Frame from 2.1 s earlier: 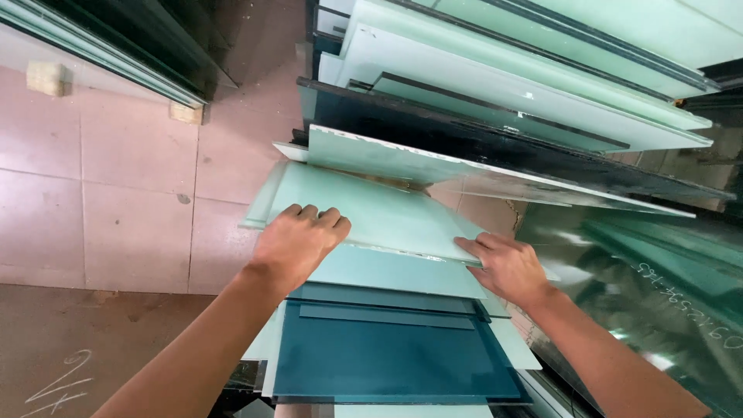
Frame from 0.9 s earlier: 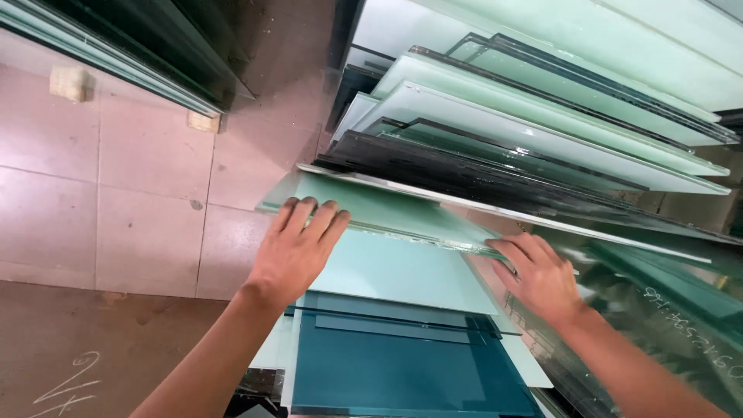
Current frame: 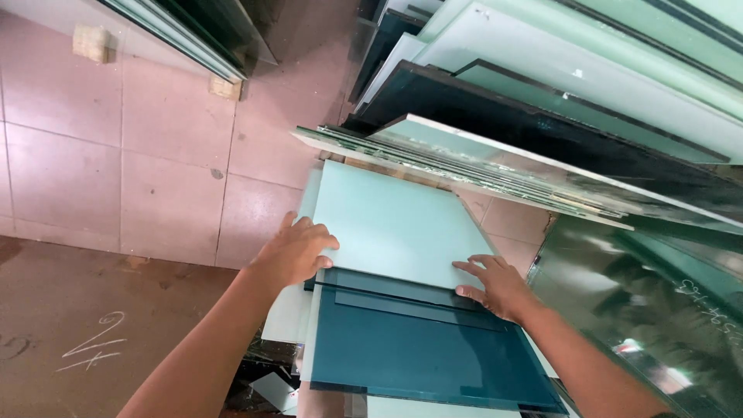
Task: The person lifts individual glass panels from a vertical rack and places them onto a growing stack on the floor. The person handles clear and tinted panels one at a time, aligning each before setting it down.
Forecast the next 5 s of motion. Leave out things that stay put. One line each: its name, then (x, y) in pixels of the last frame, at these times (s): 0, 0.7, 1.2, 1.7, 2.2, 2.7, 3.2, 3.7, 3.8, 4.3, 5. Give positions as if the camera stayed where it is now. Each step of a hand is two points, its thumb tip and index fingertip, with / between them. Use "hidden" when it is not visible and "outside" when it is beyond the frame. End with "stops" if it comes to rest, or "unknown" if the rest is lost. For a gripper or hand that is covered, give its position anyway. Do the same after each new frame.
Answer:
pale mint frosted glass panel: (395, 226) (412, 208) (417, 202) (420, 199) (444, 181) hidden hidden hidden hidden hidden hidden
dark-edged clear glass panel: (395, 288) (395, 288) (395, 288) (395, 288) (395, 288) (403, 245) (397, 243) (391, 239) (393, 233) (402, 213) (407, 203)
left hand: (330, 262)/(333, 253) (355, 231)/(353, 208) (348, 214)/(363, 208) (351, 208)/(368, 206) (390, 216)/(399, 213) (338, 302)/(347, 275) (292, 267)/(313, 270) (296, 264)/(322, 243) (309, 255)/(321, 239) (339, 222)/(352, 230) (342, 204)/(366, 205)
right hand: (456, 285)/(454, 266) (473, 241)/(471, 226) (486, 238)/(478, 228) (487, 242)/(475, 224) (498, 242)/(492, 231) (457, 320)/(451, 287) (448, 314)/(443, 282) (439, 308)/(437, 268) (445, 293)/(445, 258) (484, 259)/(465, 238) (487, 244)/(475, 234)

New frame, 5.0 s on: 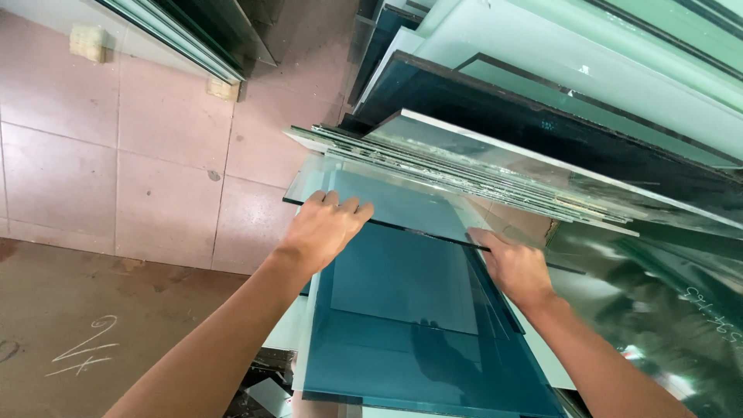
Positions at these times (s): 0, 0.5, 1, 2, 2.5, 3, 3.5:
dark-edged clear glass panel: (406, 207) (431, 186) stops
small thin clear glass panel: (401, 265) (401, 265) (401, 265) (401, 265) (384, 256) (385, 257) (396, 241)
left hand: (339, 208)/(364, 209) (371, 323)/(373, 292) (397, 415)/(424, 361) (416, 384)/(411, 329) (330, 309)/(336, 316) (342, 294)/(337, 312) (365, 278)/(395, 254)
right hand: (489, 249)/(476, 239) (509, 297)/(502, 294) (509, 285)/(505, 286) (479, 277)/(496, 254) (456, 330)/(461, 329) (456, 329)/(467, 333) (451, 313)/(452, 278)

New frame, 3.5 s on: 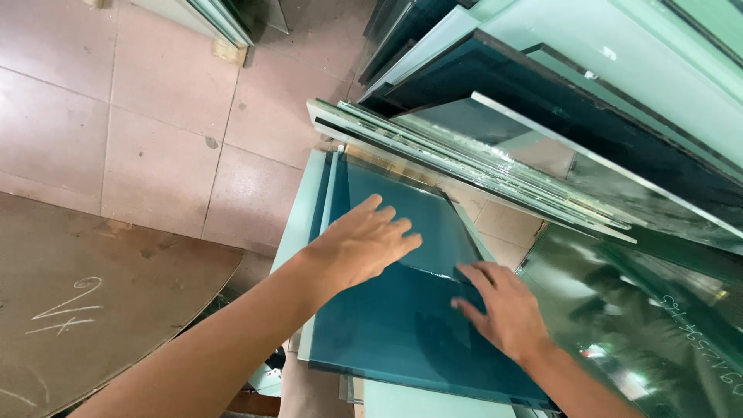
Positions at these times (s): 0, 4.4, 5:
large blue tinted glass panel: (412, 304) hidden (399, 325)

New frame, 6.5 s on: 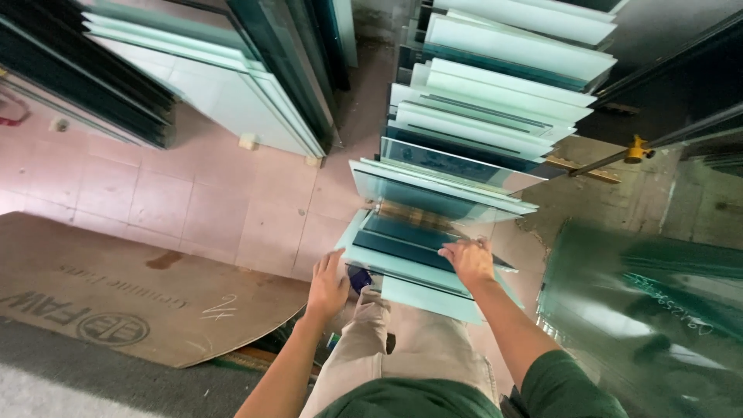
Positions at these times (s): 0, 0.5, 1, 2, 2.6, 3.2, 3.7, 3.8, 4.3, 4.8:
large blue tinted glass panel: (412, 242) (418, 241) (427, 235) (429, 230) (439, 189) (439, 189) (439, 189) (439, 189) (439, 189) hidden
medium frosted glass panel: (406, 266) (406, 266) (406, 266) (406, 266) (406, 266) (427, 231) (423, 227) (424, 226) (431, 220) (441, 198)
blue tinted glass panel: hidden hidden hidden hidden (428, 246) (428, 246) (428, 246) (428, 246) (428, 246) (422, 227)
left hand: (342, 279)/(344, 251) (347, 265)/(358, 242) (389, 233)/(379, 250) (395, 234)/(387, 235) (403, 253)/(405, 240) (402, 238)/(405, 234) (392, 236)/(410, 230) (393, 232)/(409, 228) (399, 220)/(411, 219) (397, 251)/(398, 245)
right hand: (441, 250)/(445, 248) (438, 263)/(442, 261) (454, 254)/(448, 245) (460, 262)/(443, 242) (453, 264)/(458, 248) (460, 262)/(459, 250) (463, 249)/(448, 240) (463, 248)/(449, 240) (466, 237)/(455, 230) (462, 273)/(464, 260)

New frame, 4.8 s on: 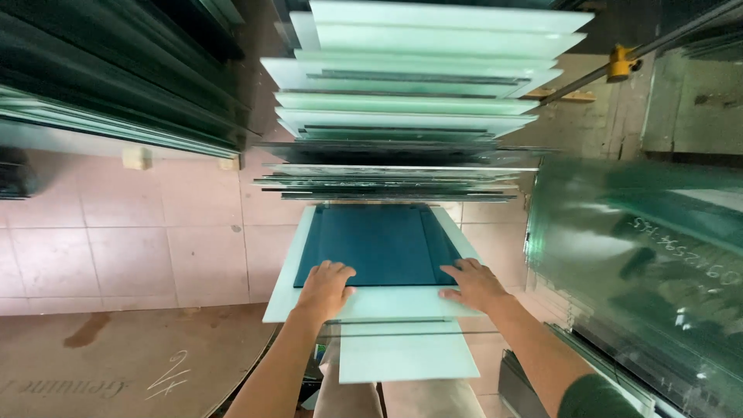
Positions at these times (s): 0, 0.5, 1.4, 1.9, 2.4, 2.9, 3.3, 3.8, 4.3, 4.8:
blue tinted glass panel: (377, 246) (370, 243) (370, 222) (366, 219) (380, 201) stops
large clear glass panel: (395, 331) (395, 331) (395, 331) (395, 331) (395, 331) (379, 278) (377, 270) (372, 251) (371, 250) (374, 243)
left hand: (353, 289)/(352, 277) (355, 276)/(352, 267) (331, 237)/(345, 232) (337, 236)/(352, 219) (334, 304)/(343, 302) (315, 338)/(338, 318) (314, 338)/(325, 316) (307, 282)/(329, 271) (310, 280)/(336, 266) (322, 261)/(336, 261)
right hand: (443, 293)/(442, 270) (436, 280)/(438, 256) (433, 241)/(417, 231) (416, 237)/(409, 226) (440, 296)/(431, 286) (462, 341)/(447, 314) (485, 321)/(457, 305) (488, 286)/(448, 267) (495, 284)/(456, 267) (472, 262)/(456, 260)

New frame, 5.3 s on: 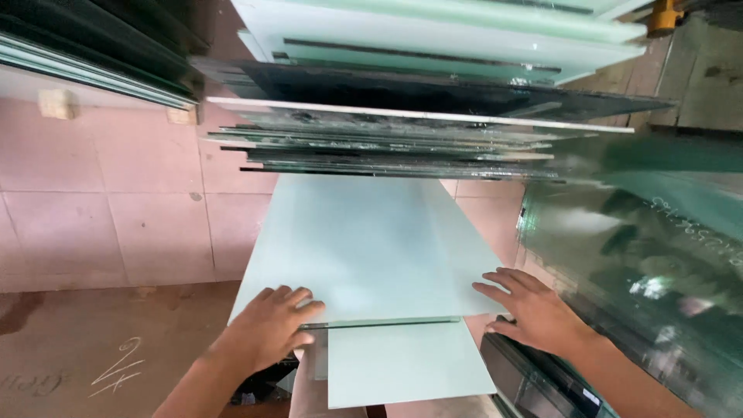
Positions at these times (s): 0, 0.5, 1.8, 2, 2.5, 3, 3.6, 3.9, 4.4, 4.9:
large frosted glass panel: (371, 250) (378, 243) (388, 213) (386, 201) (395, 176) stops
narrow clear glass panel: (389, 323) (389, 323) (389, 323) (389, 323) (377, 258) (371, 222) (360, 220) (361, 215) (381, 183) (381, 183)
left hand: (310, 334)/(317, 316) (296, 327)/(325, 314) (301, 231)/(317, 228) (324, 237)/(338, 231) (346, 326)/(353, 308) (361, 277)/(363, 253) (340, 252)/(360, 247) (338, 239)/(356, 244) (295, 252)/(301, 242) (296, 329)/(319, 315)
right hand: (490, 325)/(477, 285) (508, 302)/(478, 277) (482, 238)/(467, 230) (471, 250)/(477, 215) (423, 322)/(419, 293) (420, 268)/(408, 247) (424, 250)/(404, 241) (420, 242)/(401, 233) (465, 252)/(457, 236) (421, 399)/(396, 370)

